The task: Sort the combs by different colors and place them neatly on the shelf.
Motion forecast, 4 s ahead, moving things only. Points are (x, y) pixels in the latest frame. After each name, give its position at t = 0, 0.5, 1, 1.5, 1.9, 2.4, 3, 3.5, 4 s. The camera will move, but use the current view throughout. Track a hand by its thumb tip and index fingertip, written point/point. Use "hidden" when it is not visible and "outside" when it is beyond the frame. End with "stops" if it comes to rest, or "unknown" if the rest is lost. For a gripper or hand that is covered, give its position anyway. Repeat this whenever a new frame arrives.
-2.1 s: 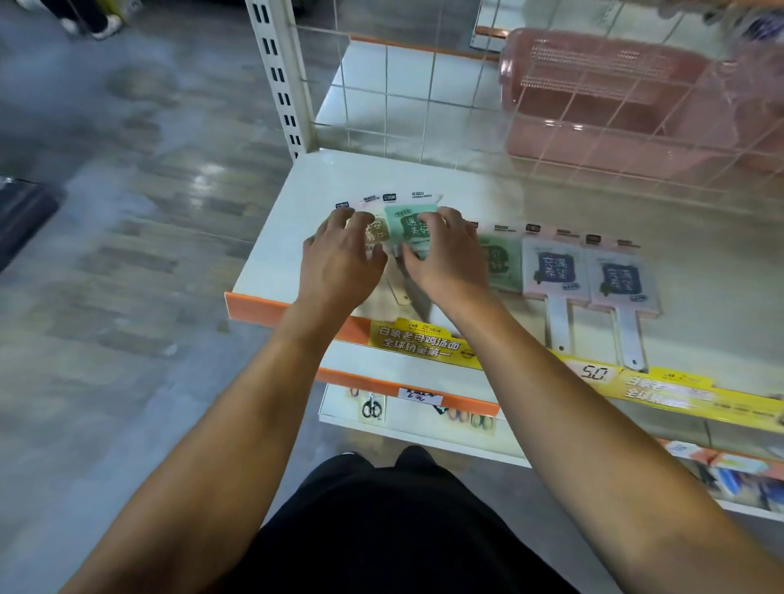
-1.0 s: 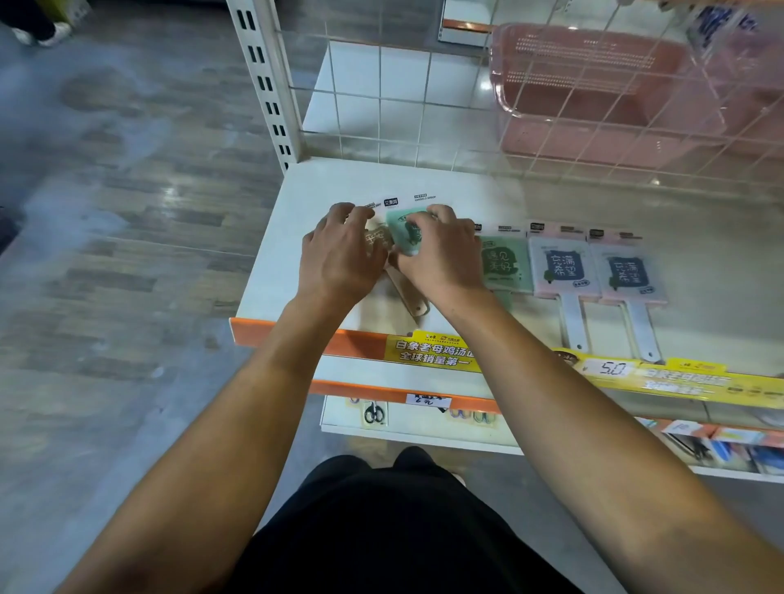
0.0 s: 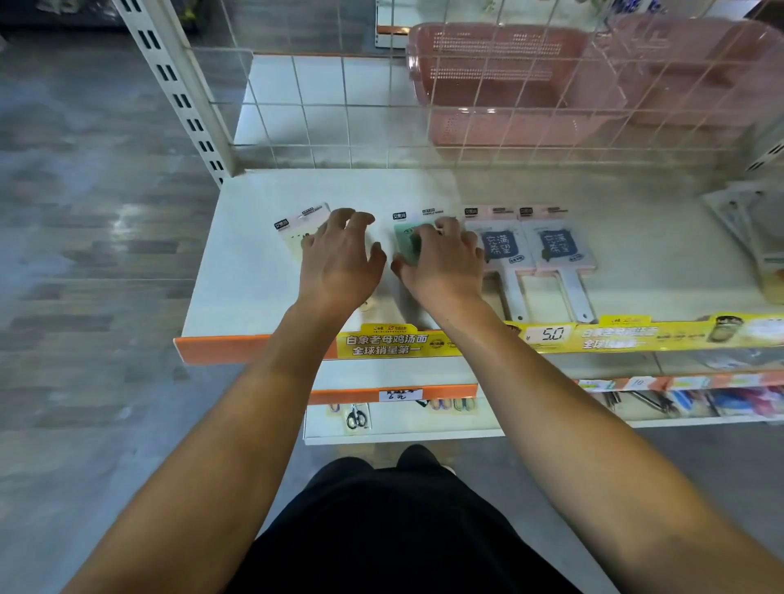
green square packaged hand mirror: (423, 244) (432, 242) (434, 248) stops
left hand: (376, 243)/(369, 218) (415, 240)/(407, 214) (451, 258)/(444, 240) (467, 266)/(457, 245) (464, 262)/(458, 242) (469, 268)/(463, 233) (368, 262)/(352, 232) (269, 276)/(248, 246) (258, 266)/(241, 238)
right hand: (397, 255)/(419, 237) (434, 239)/(451, 221) (494, 253)/(497, 237) (492, 254)/(497, 238) (492, 254)/(497, 238) (493, 258)/(504, 235) (394, 256)/(400, 225) (301, 266)/(311, 230) (295, 271)/(303, 242)

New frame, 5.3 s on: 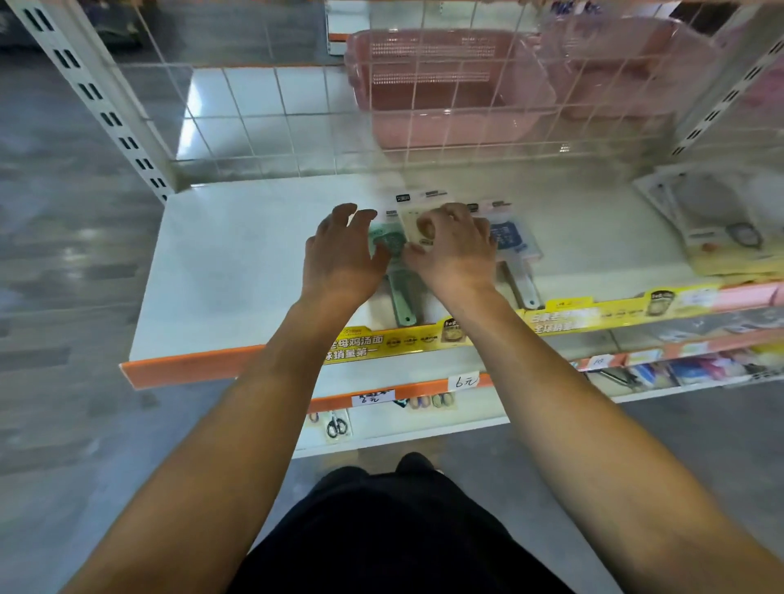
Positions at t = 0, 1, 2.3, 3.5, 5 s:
cream square packaged hand mirror: (426, 225) (438, 240) stops
left hand: (380, 241)/(372, 211) (412, 266)/(397, 238) (428, 263)/(425, 243) (419, 269)/(408, 245) (432, 264)/(425, 240)
right hand: (409, 246)/(425, 230) (447, 263)/(464, 235) (477, 262)/(481, 246) (478, 262)/(492, 236) (472, 259)/(481, 229)

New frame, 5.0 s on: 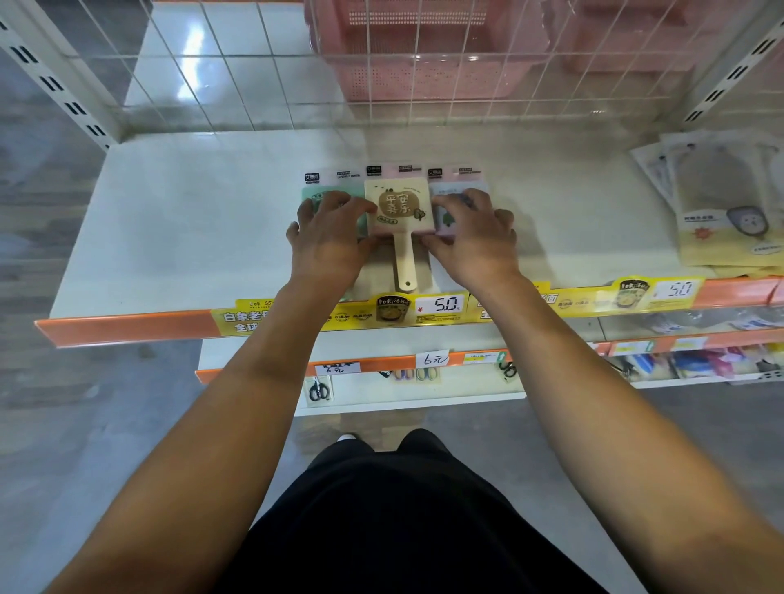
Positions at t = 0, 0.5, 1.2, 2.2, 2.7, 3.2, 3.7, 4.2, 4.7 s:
left hand: (376, 235)/(371, 208) (371, 234)/(368, 198) (377, 233)/(372, 194) (377, 186)/(371, 168) (377, 175)/(375, 165) (379, 175)/(376, 163) (377, 175)/(377, 162) (382, 200)/(379, 181) (368, 248)/(370, 229)
right hand: (422, 232)/(438, 198) (418, 229)/(441, 198) (439, 234)/(452, 200) (418, 191)/(417, 169) (411, 185)/(410, 162) (410, 186)/(409, 163) (410, 186)/(410, 164) (418, 206)/(417, 175) (437, 244)/(436, 220)

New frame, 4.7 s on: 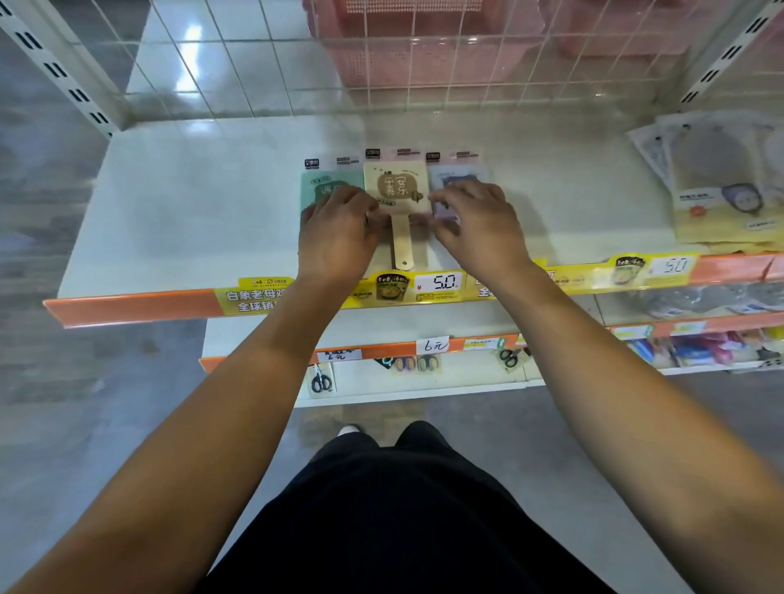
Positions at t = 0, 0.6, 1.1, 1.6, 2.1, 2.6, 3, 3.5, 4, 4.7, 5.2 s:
white round mirror in yellow packet: (718, 180) (718, 180) (718, 180) (718, 180) (718, 180) (718, 180) (724, 173) (733, 183) (668, 165) (552, 192) (548, 193)
left hand: (367, 228)/(369, 210) (372, 217)/(369, 197) (466, 199)/(461, 164) (720, 236)/(703, 191) (783, 246)/(767, 202) (699, 180)/(681, 147) (698, 171)/(672, 145) (713, 181)/(687, 154) (636, 181)/(607, 153) (527, 189)/(501, 168) (522, 199)/(498, 176)
right hand: (436, 223)/(434, 201) (443, 226)/(441, 198) (507, 218)/(524, 181) (765, 265)/outside outside (723, 187)/(765, 151) (686, 192)/(715, 159) (718, 193)/(719, 174) (655, 172)/(656, 147) (536, 196)/(542, 177) (531, 212)/(531, 183)

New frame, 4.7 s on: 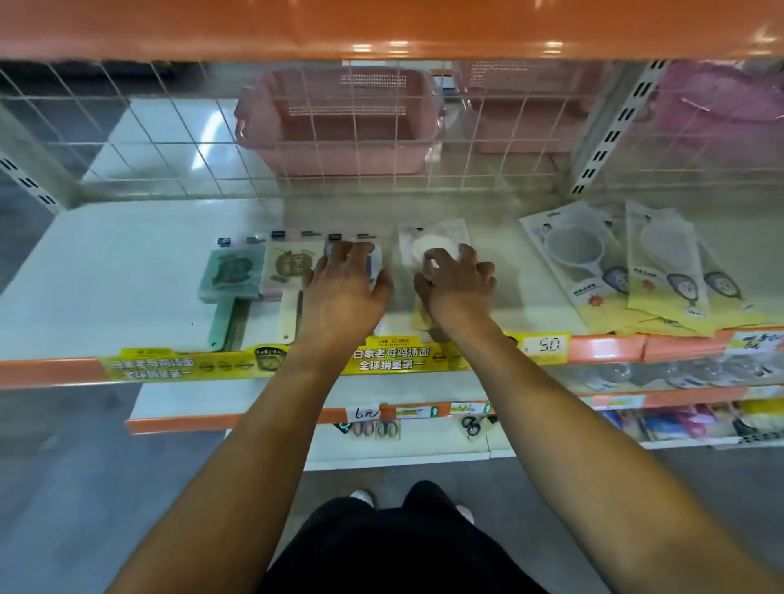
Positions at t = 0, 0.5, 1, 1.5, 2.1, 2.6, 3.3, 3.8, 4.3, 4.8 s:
white round mirror in yellow packet: (439, 272) (436, 273) (425, 275) stops
cream round mirror in yellow packet: (668, 266) (668, 266) (668, 266) (668, 266) (668, 266) (662, 262) (665, 261) (594, 243) (508, 257) (498, 272)
left hand: (383, 274)/(369, 254) (388, 281)/(372, 259) (388, 279)/(371, 258) (409, 265)/(398, 240) (566, 263)/(556, 235) (608, 254)/(593, 229) (607, 254)/(589, 231) (547, 252)/(529, 229) (475, 257)/(459, 235) (460, 259)/(445, 238)
right hand: (420, 276)/(429, 258) (416, 290)/(421, 263) (403, 293)/(411, 263) (432, 275)/(448, 242) (588, 266)/(610, 245) (643, 251)/(665, 234) (654, 264)/(657, 247) (590, 249)/(587, 230) (503, 260)/(503, 244) (479, 271)/(491, 247)

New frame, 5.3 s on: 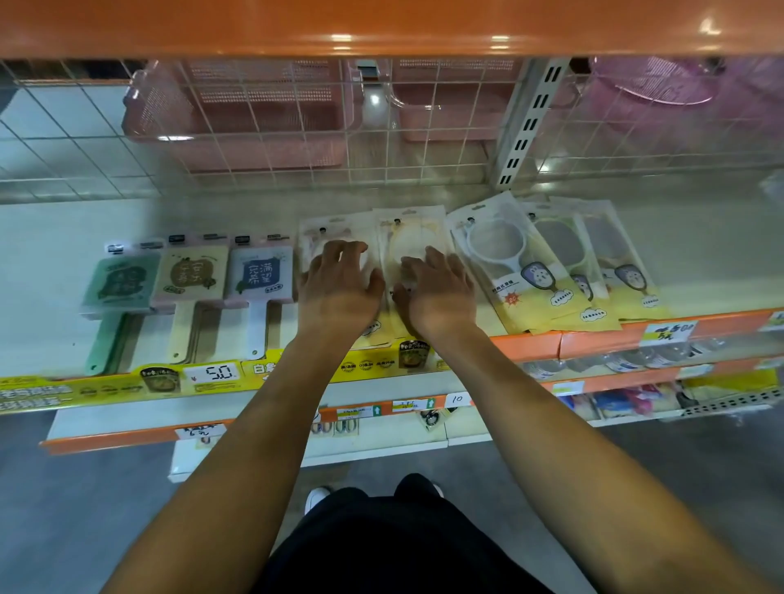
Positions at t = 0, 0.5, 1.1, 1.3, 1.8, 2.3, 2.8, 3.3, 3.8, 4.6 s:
white round mirror in yellow packet: (512, 262) (512, 262) (512, 262) (512, 262) (508, 254) (514, 255) (481, 247) (383, 258) (352, 279) (338, 281)
left hand: (374, 272)/(361, 248) (404, 267)/(390, 240) (465, 260)/(454, 231) (465, 255)/(453, 227) (469, 256)/(455, 232) (470, 262)/(455, 238) (435, 262)/(421, 236) (327, 270)/(314, 247) (291, 280)/(281, 256) (289, 287)/(280, 265)
right hand: (399, 283)/(404, 259) (423, 276)/(434, 240) (476, 266)/(497, 231) (479, 261)/(499, 222) (485, 269)/(498, 238) (494, 262)/(497, 249) (467, 250)/(467, 235) (365, 251)/(370, 238) (328, 271)/(343, 263) (309, 286)/(332, 257)

